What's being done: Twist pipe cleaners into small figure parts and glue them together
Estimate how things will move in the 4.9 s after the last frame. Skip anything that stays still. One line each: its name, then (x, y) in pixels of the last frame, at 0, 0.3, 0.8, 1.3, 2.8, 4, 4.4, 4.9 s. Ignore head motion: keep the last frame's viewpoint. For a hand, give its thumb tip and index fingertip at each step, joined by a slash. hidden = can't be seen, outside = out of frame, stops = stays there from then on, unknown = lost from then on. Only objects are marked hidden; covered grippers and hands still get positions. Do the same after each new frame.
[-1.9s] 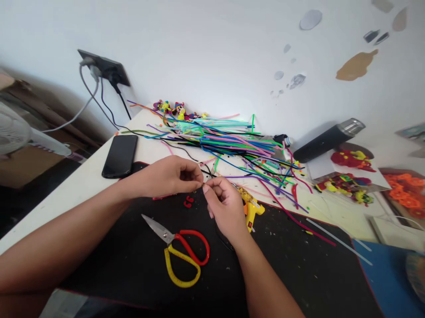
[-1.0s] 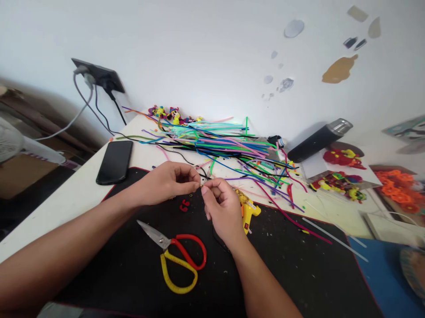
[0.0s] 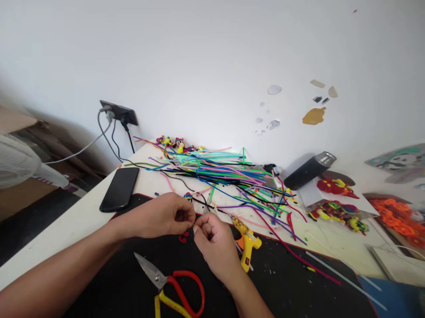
black pipe cleaner: (194, 226) (193, 227) (193, 225) (196, 222) (201, 219) (204, 215) stops
left hand: (186, 225)/(188, 229) (185, 226)/(186, 230) (189, 225)/(191, 227) (195, 222)/(194, 223) (196, 215)/(198, 222) (207, 218)/(199, 217) (209, 218)/(200, 217) (202, 213)/(203, 216)
right hand: (194, 229)/(196, 232) (193, 230)/(195, 232) (193, 230)/(195, 232) (195, 221)/(199, 226) (198, 218)/(203, 224) (204, 214)/(206, 219) (205, 214)/(208, 220) (205, 213)/(210, 220)

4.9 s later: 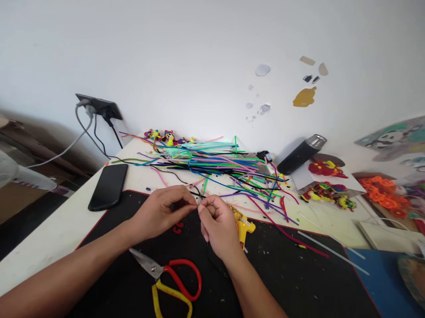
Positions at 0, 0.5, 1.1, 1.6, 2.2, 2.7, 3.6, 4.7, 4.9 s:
left hand: (193, 204)/(194, 207) (192, 206)/(192, 212) (190, 208)/(191, 213) (191, 207)/(192, 210) (189, 208)/(189, 212) (188, 207)/(192, 213) (193, 207)/(191, 210) (197, 211)/(190, 212) (196, 212)/(189, 212)

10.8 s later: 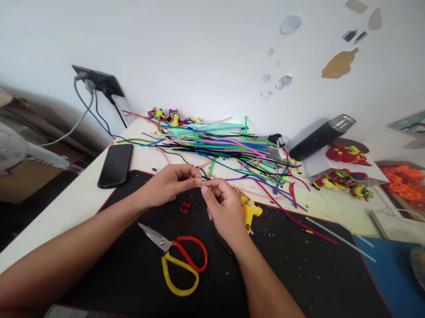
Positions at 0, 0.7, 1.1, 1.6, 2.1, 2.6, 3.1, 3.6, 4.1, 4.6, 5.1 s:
left hand: (207, 181)/(198, 185) (206, 188)/(201, 188) (205, 189)/(199, 190) (207, 189)/(198, 190) (204, 189)/(198, 190) (203, 191)/(197, 191) (200, 193)/(195, 191) (203, 194)/(197, 192) (204, 194)/(197, 193) (205, 187)/(198, 189) (206, 188)/(199, 189)

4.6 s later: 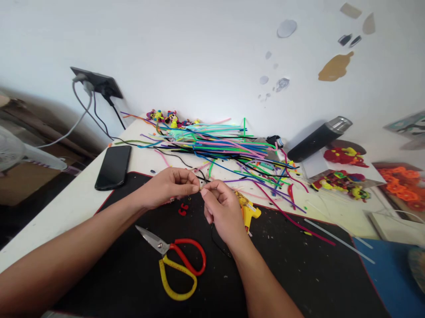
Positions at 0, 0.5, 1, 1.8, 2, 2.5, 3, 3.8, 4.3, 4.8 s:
left hand: (203, 189)/(196, 191) (204, 190)/(197, 191) (202, 191)/(200, 188) (193, 200)/(194, 203) (195, 200)/(195, 202) (195, 197)/(194, 201) (189, 194)/(192, 196) (188, 196)/(190, 199) unknown

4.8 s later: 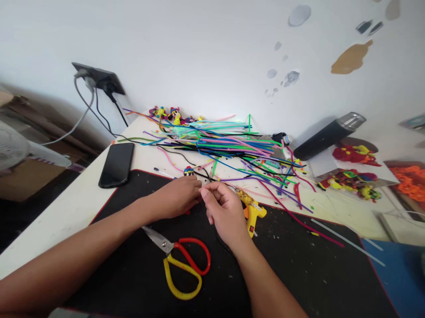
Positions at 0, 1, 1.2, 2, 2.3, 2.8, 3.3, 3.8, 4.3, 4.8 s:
right hand: (201, 187)/(202, 194) (207, 185)/(205, 189) (207, 187)/(205, 191) (208, 188)/(208, 192) (209, 187)/(210, 191) (208, 187)/(209, 192) (209, 187)/(209, 192) (205, 190)/(207, 194) (202, 195)/(204, 198) (201, 199)/(201, 203)

